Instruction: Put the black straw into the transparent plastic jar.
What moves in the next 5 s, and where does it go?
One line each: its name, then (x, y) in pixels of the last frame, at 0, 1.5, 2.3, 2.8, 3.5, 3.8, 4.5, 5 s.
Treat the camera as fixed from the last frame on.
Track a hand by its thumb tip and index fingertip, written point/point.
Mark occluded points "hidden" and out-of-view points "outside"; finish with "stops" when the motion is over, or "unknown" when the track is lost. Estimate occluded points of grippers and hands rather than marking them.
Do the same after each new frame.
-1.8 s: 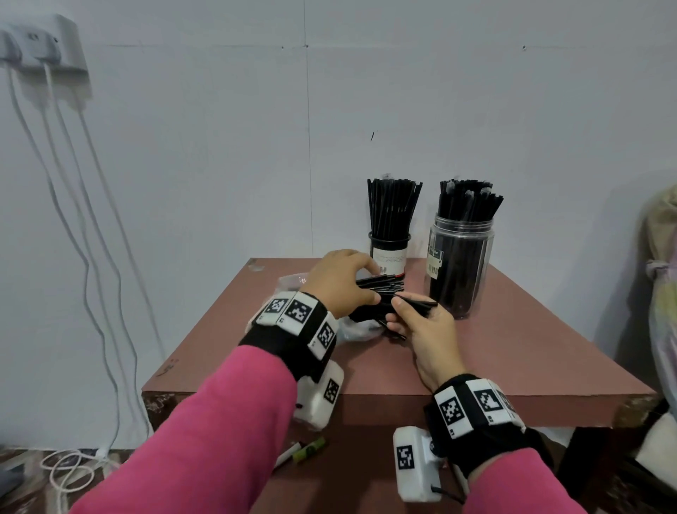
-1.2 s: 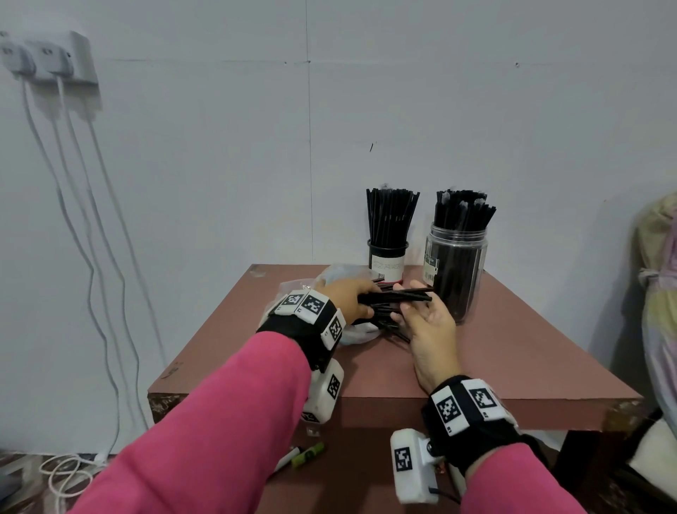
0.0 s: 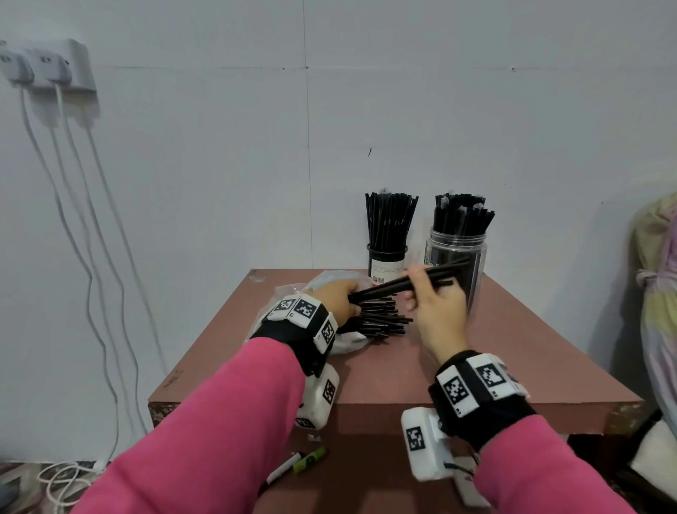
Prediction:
bunch of black straws: hidden hidden hidden hidden (366, 322) (365, 327) (373, 322) (402, 315)
left hand: (356, 306)/(359, 298) (340, 335)/(338, 324) (341, 336)/(338, 324) (339, 339)/(338, 319) (338, 343)/(336, 307) (342, 343)/(343, 303) (350, 322)/(352, 310) (351, 328)/(345, 314)
right hand: (415, 266)/(410, 277) (444, 193)/(485, 138) (359, 328)/(356, 329) (352, 337)/(358, 327) (371, 325)/(376, 312) (369, 324)/(367, 320) (352, 329)/(355, 306) (389, 304)/(383, 316)

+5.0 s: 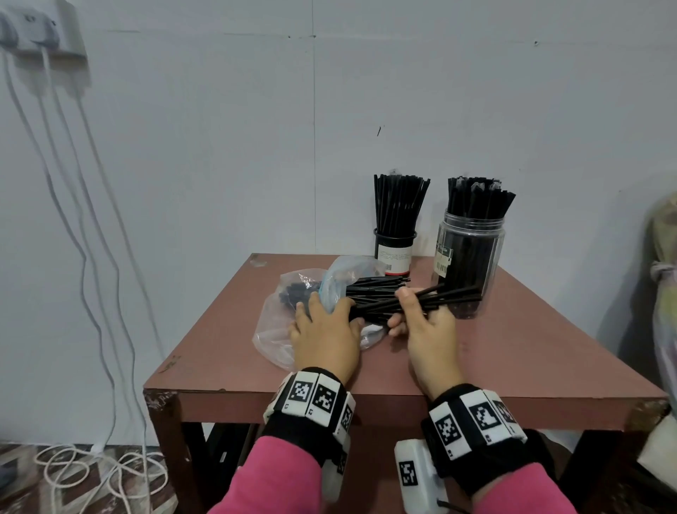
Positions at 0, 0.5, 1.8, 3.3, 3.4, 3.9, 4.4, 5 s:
bunch of black straws: (415, 302) (557, 173) (510, 148) hidden hidden hidden hidden hidden
right hand: (401, 290)/(394, 303) (546, 154)/(535, 175) (496, 146)/(503, 156) (435, 231)/(422, 220) (422, 268)/(411, 257) (462, 188)/(467, 161) (473, 164)/(475, 168) (435, 226)/(424, 230)

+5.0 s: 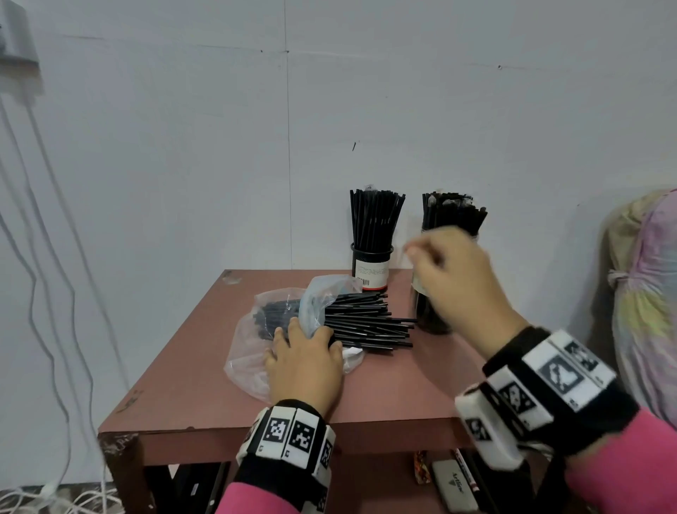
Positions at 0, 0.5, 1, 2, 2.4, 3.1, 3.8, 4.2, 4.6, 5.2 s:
bunch of black straws: hidden hidden (363, 341) (364, 347) (355, 344) (357, 342) (367, 327) (377, 322) (405, 325) (415, 323)
left hand: (336, 338)/(329, 329) (337, 339)/(330, 327) (336, 346)/(341, 312) (338, 341)/(340, 334) (329, 341)/(332, 328) (332, 337)/(334, 324) (342, 334)/(332, 320) (342, 336)/(333, 316) (340, 335)/(330, 308) (367, 339)/(355, 311)
right hand: (413, 246)/(401, 250) (356, 343)/(365, 334) (373, 354)/(367, 330) (394, 323)/(380, 320) (379, 359)/(362, 332) (352, 371)/(354, 330) (366, 327)/(371, 308) (378, 307)/(373, 320) (418, 317)/(415, 324) (437, 320)/(431, 328)

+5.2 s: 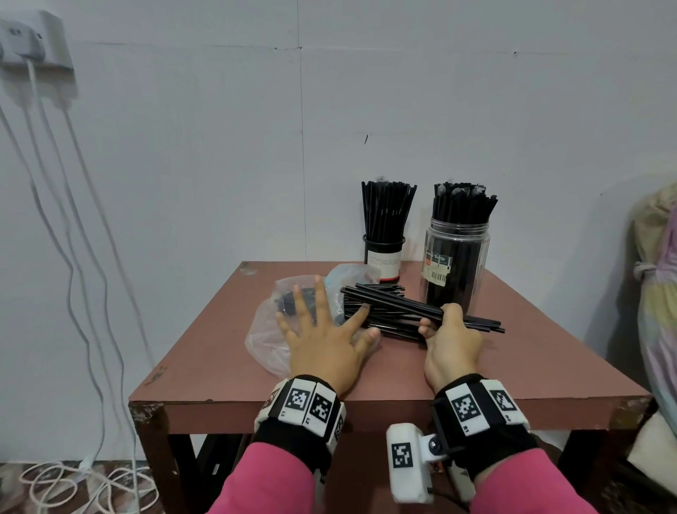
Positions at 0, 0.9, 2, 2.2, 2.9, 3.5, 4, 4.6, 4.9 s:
bunch of black straws: (423, 309) (490, 255) (459, 202) hidden hidden hidden hidden hidden hidden
bunch of black straws: hidden hidden hidden hidden hidden (381, 318) (389, 309) (412, 306) (419, 279)
left hand: (375, 324)/(365, 298) (381, 332)/(357, 309) (379, 332)/(357, 308) (379, 333)/(356, 308) (378, 334)/(356, 308) (379, 332)/(354, 302) (379, 333)/(351, 295) (375, 330)/(345, 294) (374, 323)/(348, 290)
right hand: (445, 308)/(439, 314) (513, 247)/(502, 254) (441, 183)/(480, 160) (441, 154)/(456, 120) (421, 329)/(413, 337) (412, 300)/(415, 300) (400, 298)/(395, 295) (427, 289)/(421, 279) (435, 257)/(424, 255)

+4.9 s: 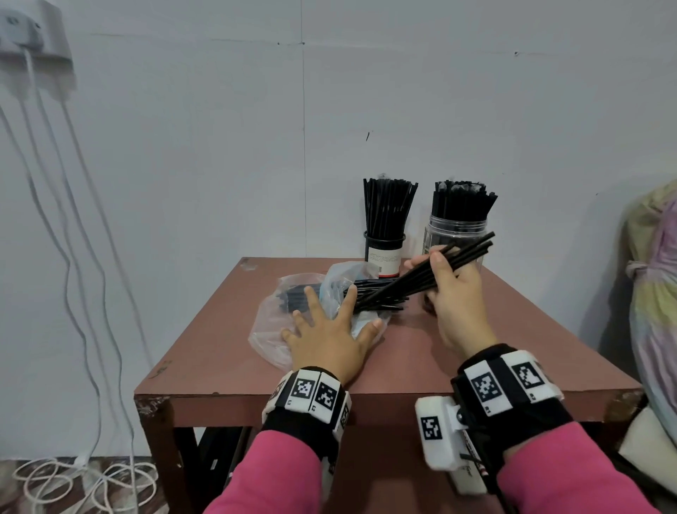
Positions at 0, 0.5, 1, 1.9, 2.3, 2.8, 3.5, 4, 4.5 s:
bunch of black straws: (422, 276) (436, 236) (407, 227) (477, 195) (517, 120) (508, 138) (509, 136) (508, 143) (478, 196)
left hand: (377, 318)/(351, 285) (367, 286)/(359, 259) (420, 277)/(425, 273) (427, 321)/(420, 303) (420, 331)/(423, 315) (473, 241)/(417, 204) (487, 241)/(453, 214) stops
right hand: (438, 254)/(427, 252) (445, 199)/(437, 199) (394, 209)/(400, 195) (464, 181)/(460, 180) (511, 99)/(506, 102) (505, 112)/(501, 115) (507, 115)/(500, 118) (505, 124)/(503, 123) (462, 190)/(457, 191)

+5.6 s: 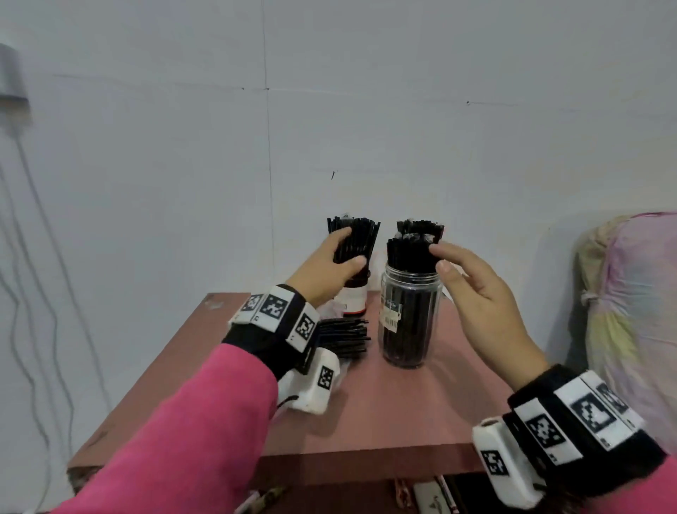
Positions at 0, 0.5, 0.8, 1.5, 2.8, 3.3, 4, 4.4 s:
bunch of black straws: hidden hidden hidden hidden hidden (333, 350) (415, 289) (458, 176)
plastic bag of black straws: (323, 337) (293, 347) (280, 353) (264, 374) (266, 363) stops
left hand: (367, 259)/(351, 231) (314, 364)/(303, 360) (288, 375)/(294, 356) (298, 388)/(293, 355) (289, 361)/(291, 347) stops
right hand: (440, 263)/(428, 245) (350, 356)/(342, 344) (332, 363)/(333, 348) (323, 381)/(327, 371) (328, 372)/(328, 354) (335, 341)/(329, 350) (404, 278)/(398, 299) (449, 168)/(444, 181)

